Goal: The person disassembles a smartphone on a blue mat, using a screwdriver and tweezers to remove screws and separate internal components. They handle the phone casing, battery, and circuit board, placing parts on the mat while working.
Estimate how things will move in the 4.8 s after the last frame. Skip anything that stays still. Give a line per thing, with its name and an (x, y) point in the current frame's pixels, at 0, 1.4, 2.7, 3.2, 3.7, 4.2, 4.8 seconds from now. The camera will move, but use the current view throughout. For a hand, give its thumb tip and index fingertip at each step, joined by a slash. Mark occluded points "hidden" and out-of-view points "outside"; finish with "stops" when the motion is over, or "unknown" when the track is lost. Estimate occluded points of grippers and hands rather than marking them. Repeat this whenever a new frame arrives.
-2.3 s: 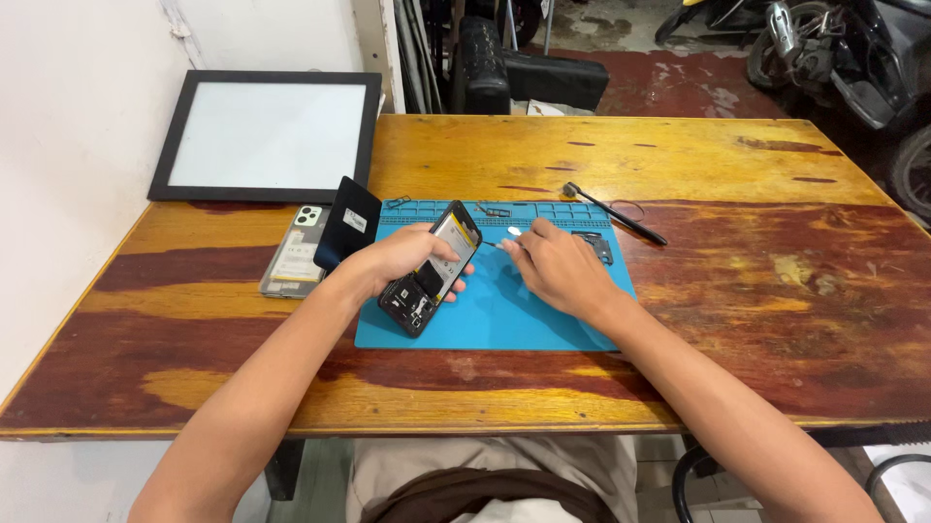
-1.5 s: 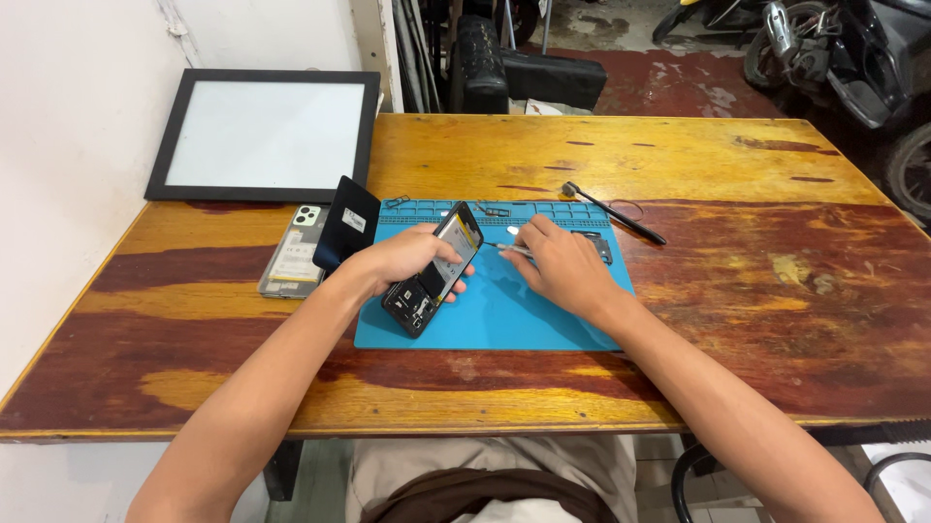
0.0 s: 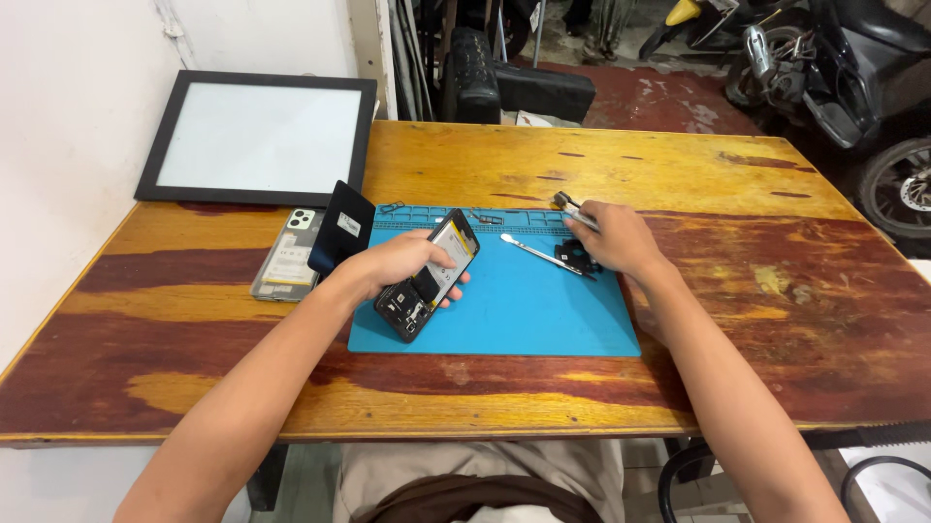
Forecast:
opened black smartphone with exposed battery: (429, 275) (428, 293) (459, 316) stops
silver precision screwdriver: (582, 219) (506, 275) (507, 267) stops
black cleaning brush: (599, 225) (599, 225) (598, 222) (594, 228) (599, 214) (581, 231) (589, 225)
left hand: (451, 258)/(461, 248) (471, 300)/(445, 276) (493, 273)/(481, 246) (538, 252)/(525, 213) (540, 252)/(522, 207) (543, 252)/(526, 204) (546, 247)/(523, 203)
right hand: (568, 221)/(579, 222) (506, 286)/(512, 268) (597, 225)/(599, 222) (588, 232)/(593, 230) (597, 215)/(605, 227) (583, 235)/(603, 237) (585, 229)/(587, 223)

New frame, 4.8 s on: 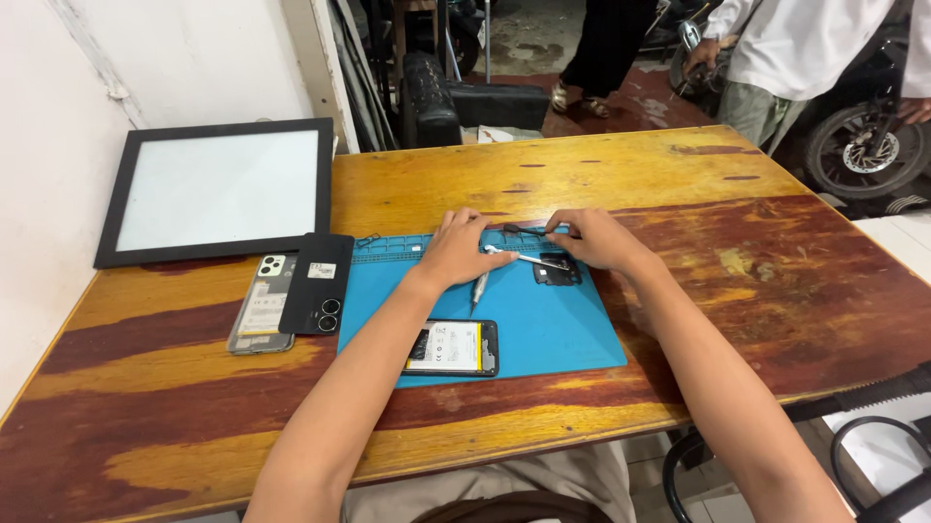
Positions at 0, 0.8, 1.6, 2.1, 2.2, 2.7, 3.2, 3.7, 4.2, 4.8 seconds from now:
black cleaning brush: (553, 235) (561, 222) (569, 218) (559, 217) (553, 238) (558, 240) (555, 234) (560, 228) (575, 221) (575, 225)
left hand: (516, 260)/(488, 219) (510, 259)/(492, 234) (509, 254)/(488, 234) (508, 253)/(489, 231) (509, 254)/(489, 231) (508, 255)/(492, 246) stops
right hand: (550, 238)/(552, 231) (559, 232)/(543, 218) (569, 235)/(551, 229) (557, 235)/(546, 225) (554, 237)/(567, 238) (550, 228)/(576, 232) (546, 227)/(570, 227) (545, 228)/(573, 228) (558, 218)/(587, 223) (562, 231)/(585, 235)

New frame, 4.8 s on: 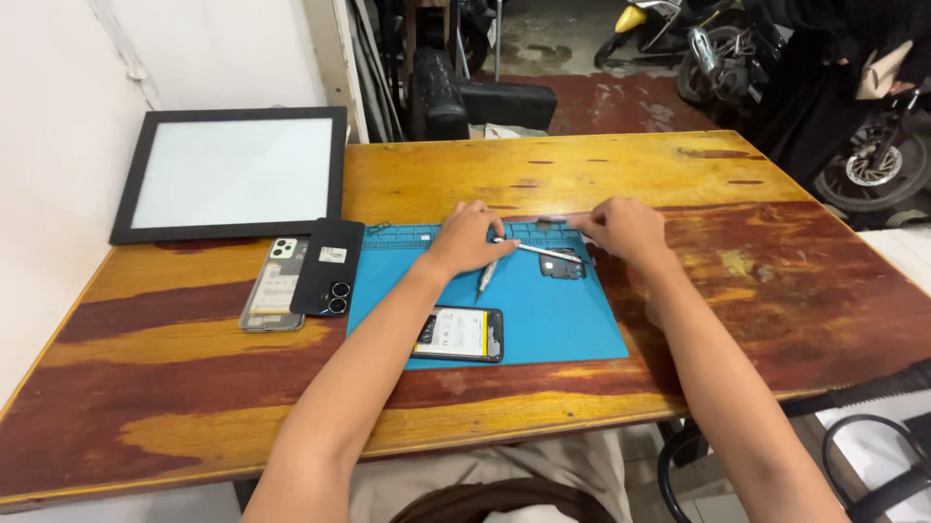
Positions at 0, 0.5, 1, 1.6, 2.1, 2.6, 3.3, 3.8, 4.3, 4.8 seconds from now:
left hand: (514, 250)/(497, 240) (512, 246)/(511, 226) (509, 246)/(507, 238) (510, 248)/(507, 239) (510, 252)/(506, 242) stops
right hand: (570, 228)/(592, 232) (592, 240)/(576, 224) (573, 230)/(553, 212) (571, 238)/(556, 227) (566, 208)/(587, 214) (583, 208)/(597, 219) (608, 203)/(617, 215) (599, 207)/(610, 219) (596, 210)/(609, 220) (608, 205)/(619, 214)

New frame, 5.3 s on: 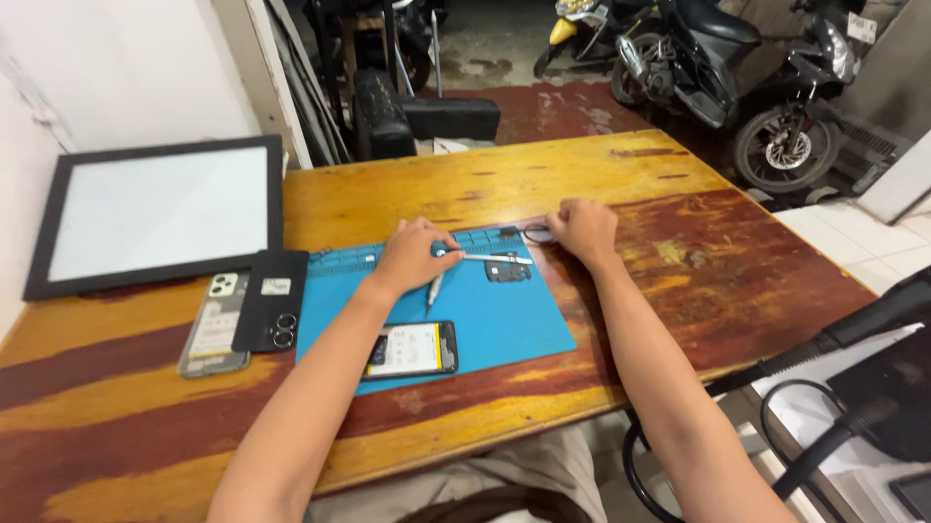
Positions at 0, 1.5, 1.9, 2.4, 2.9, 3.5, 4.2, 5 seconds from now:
black cleaning brush: (547, 228) (538, 214) (539, 209) (546, 217) (547, 208) (541, 216) (542, 219) (532, 219)
left hand: (459, 259)/(456, 251) (459, 253)/(455, 248) (472, 253)/(460, 246) (475, 256)/(462, 247) (470, 193)/(451, 205) (529, 328)/(506, 290) (482, 177)/(514, 211) (464, 250)/(449, 246)
right hand: (554, 211)/(565, 218) (537, 195)/(556, 212) (542, 196)/(557, 210) (548, 201)/(565, 217) (545, 198)/(562, 217) (528, 216)/(558, 223) (543, 214)/(555, 222) (541, 204)/(551, 216)

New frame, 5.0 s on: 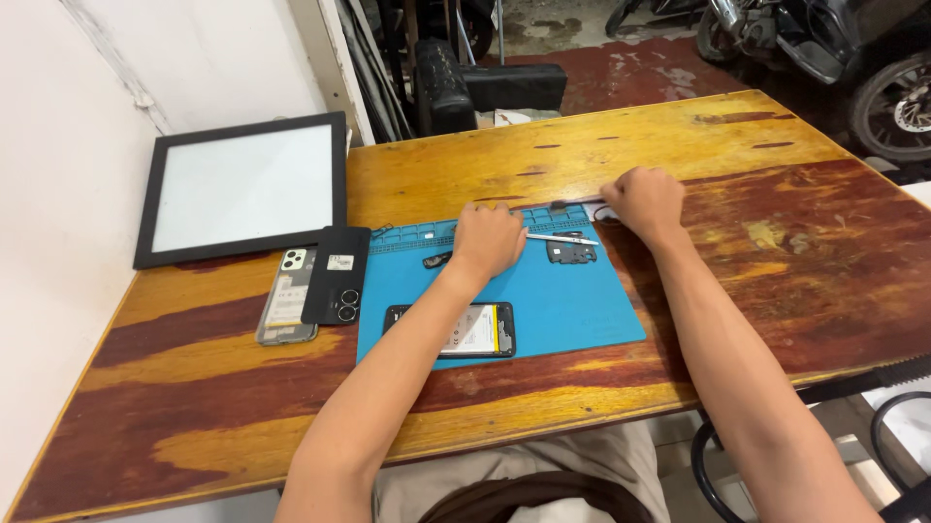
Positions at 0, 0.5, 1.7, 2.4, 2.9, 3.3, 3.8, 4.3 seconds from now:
black cleaning brush: (598, 200) (614, 190) (583, 199) (598, 200) (562, 204) (564, 212) (543, 212) (520, 214)
right hand: (608, 184)/(620, 197) (622, 173)/(633, 189) (585, 181)/(606, 199) (574, 202)/(613, 200) (555, 189)/(587, 204) (561, 196)/(590, 207) (533, 212)/(556, 205) (532, 229)/(537, 226)

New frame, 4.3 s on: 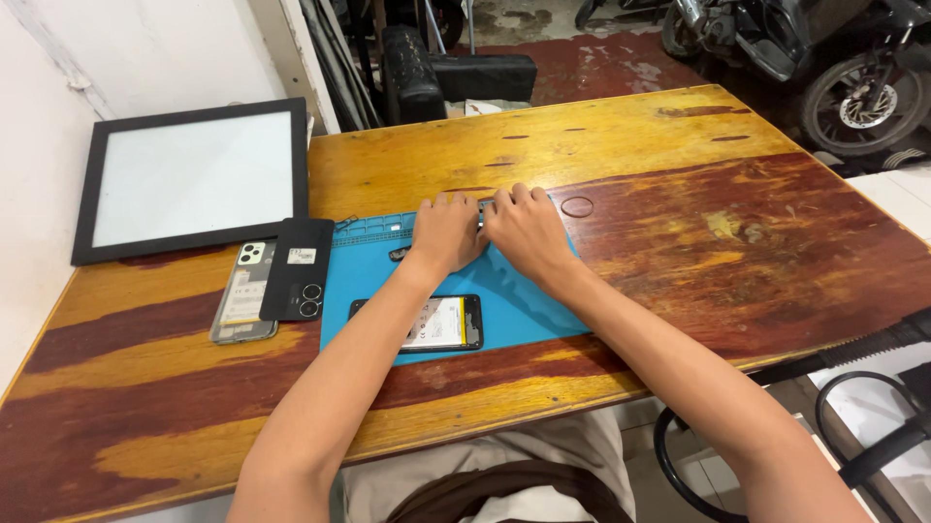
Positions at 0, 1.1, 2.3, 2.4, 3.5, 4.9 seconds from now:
black cleaning brush: (487, 205) (377, 324) (547, 190) (547, 186) (561, 196) (552, 206)
left hand: (486, 232)/(467, 213) (487, 219)/(466, 203) (490, 224)/(466, 207) (491, 225)/(466, 209) (494, 227)/(467, 208) (484, 201)/(475, 215)
right hand: (500, 220)/(504, 217) (396, 333)/(388, 309) (550, 170)/(571, 184) (556, 168)/(572, 183) (567, 181)/(591, 194) (549, 197)/(572, 207)

